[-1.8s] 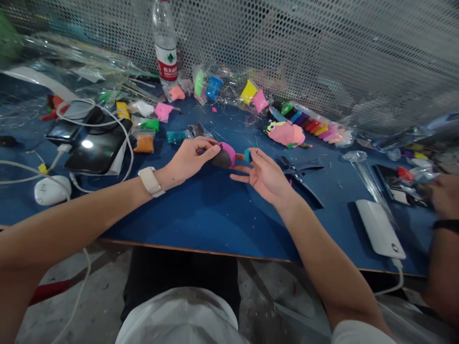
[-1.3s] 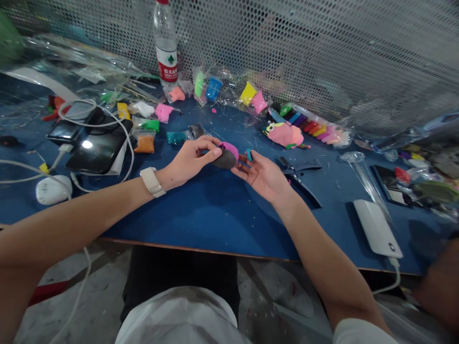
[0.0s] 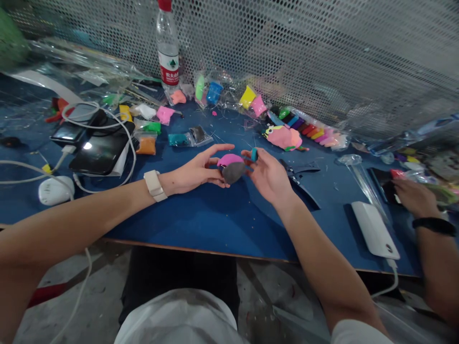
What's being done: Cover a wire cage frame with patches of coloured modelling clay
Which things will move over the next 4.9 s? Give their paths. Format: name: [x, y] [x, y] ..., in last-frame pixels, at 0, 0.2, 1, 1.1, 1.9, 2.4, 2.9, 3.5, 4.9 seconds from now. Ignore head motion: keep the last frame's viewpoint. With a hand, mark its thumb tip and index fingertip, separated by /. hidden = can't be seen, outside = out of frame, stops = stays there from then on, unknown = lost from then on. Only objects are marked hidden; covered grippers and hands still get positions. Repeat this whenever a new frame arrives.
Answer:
wire frame covered in magenta and grey clay: [232, 168] [228, 162] [223, 160] [224, 160] [222, 160] [224, 159] [223, 160] [227, 161] [241, 156]
teal clay patch: [254, 155] [257, 156] [231, 173] [231, 173] [232, 166] [233, 166] [228, 170] [231, 167] [234, 162]
left hand: [227, 180]/[235, 150] [226, 171]/[230, 148] [226, 152]/[224, 154] [226, 152]/[224, 154] [236, 172]/[229, 155] [233, 160]/[232, 154] [234, 159]/[229, 157] [236, 170]/[235, 153] [235, 163]/[229, 161]
right hand: [256, 145]/[254, 154] [261, 146]/[257, 155] [233, 164]/[231, 165] [233, 164]/[234, 165] [232, 166]/[232, 166] [229, 172]/[230, 156] [232, 167]/[232, 160] [236, 164]/[237, 150] [242, 159]/[246, 143]

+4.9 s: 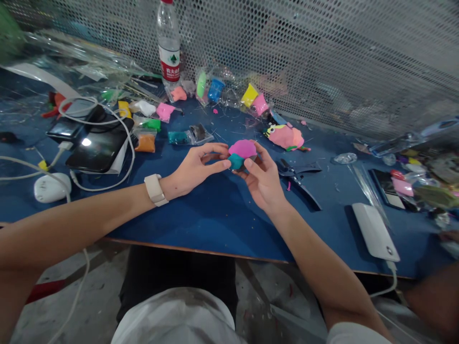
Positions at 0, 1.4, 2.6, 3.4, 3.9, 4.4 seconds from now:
wire frame covered in magenta and grey clay: [242, 155] [234, 161] stops
teal clay patch: [235, 161] [221, 161] [227, 162] stops
left hand: [236, 162]/[230, 160] [237, 167]/[234, 169] [235, 178]/[233, 173] [234, 184]/[236, 170] stops
right hand: [243, 159]/[248, 142] [246, 159]/[241, 146] [249, 152]/[239, 150] [247, 152]/[234, 151] stops

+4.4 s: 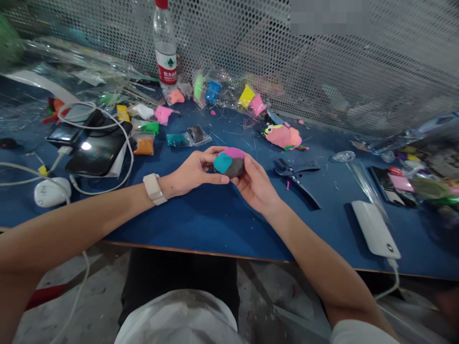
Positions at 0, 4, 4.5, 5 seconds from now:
wire frame covered in magenta and grey clay: [231, 162] [216, 172] [215, 170] [219, 168]
teal clay patch: [222, 162] [210, 170] stops
right hand: [244, 152]/[233, 153] [220, 154]/[219, 161] [220, 155]/[218, 159] [206, 173]/[210, 158]

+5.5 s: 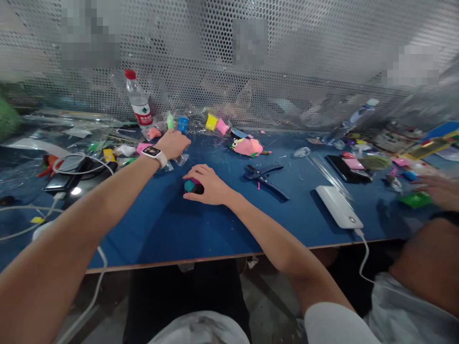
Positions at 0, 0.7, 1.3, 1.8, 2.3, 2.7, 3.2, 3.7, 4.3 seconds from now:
bag of orange clay: [122, 179] [122, 179] [122, 179] [122, 179] [122, 179] [122, 179] [126, 184] [167, 145] [191, 157]
bag of green clay: [130, 163] [130, 163] [130, 163] [130, 163] [135, 160] [138, 159] [150, 155] stops
left hand: [181, 147]/[183, 151] [184, 146]/[189, 144] [179, 165]/[177, 161] [177, 158]/[176, 157] [145, 157]/[147, 155] [134, 158]/[137, 158] [129, 175]/[128, 171] [170, 145]/[170, 148] [201, 165]/[196, 169]
right hand: [181, 198]/[182, 180] [182, 200]/[182, 183] [186, 183]/[189, 173] outside [186, 245]/[171, 252] [196, 178]/[186, 181] [194, 178]/[188, 181] [200, 167]/[197, 159] [199, 165]/[205, 160]

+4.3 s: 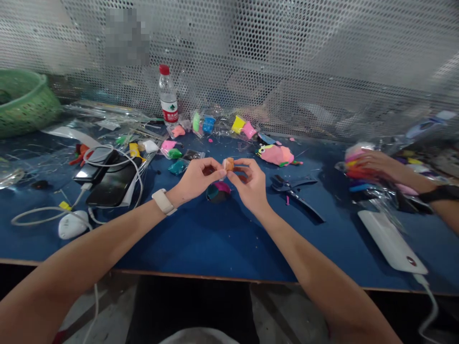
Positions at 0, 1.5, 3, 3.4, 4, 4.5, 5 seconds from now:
bag of orange clay: [229, 165] [227, 164] [220, 172] [222, 174] [220, 174] [226, 173] [212, 154]
left hand: [228, 172]/[221, 175] [225, 176]/[221, 179] [221, 173]/[224, 162] [223, 174]/[226, 166] [224, 174]/[223, 166] [227, 176]/[230, 164] [211, 156]/[207, 146]
right hand: [226, 171]/[233, 166] [226, 172]/[228, 179] [231, 170]/[238, 171] [227, 175]/[228, 167] [224, 182]/[225, 171] [227, 180]/[229, 171] [273, 144]/[272, 147]

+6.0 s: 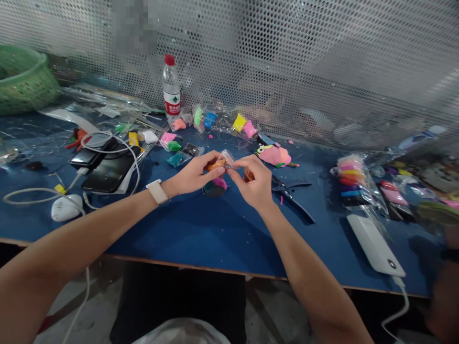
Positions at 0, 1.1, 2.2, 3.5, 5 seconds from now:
bag of orange clay: [219, 164] [220, 172] [223, 174] [222, 179] [159, 156]
left hand: [225, 169]/[223, 169] [226, 166]/[224, 168] [219, 165]/[219, 169] [224, 173]/[214, 176] [219, 174]/[215, 174]

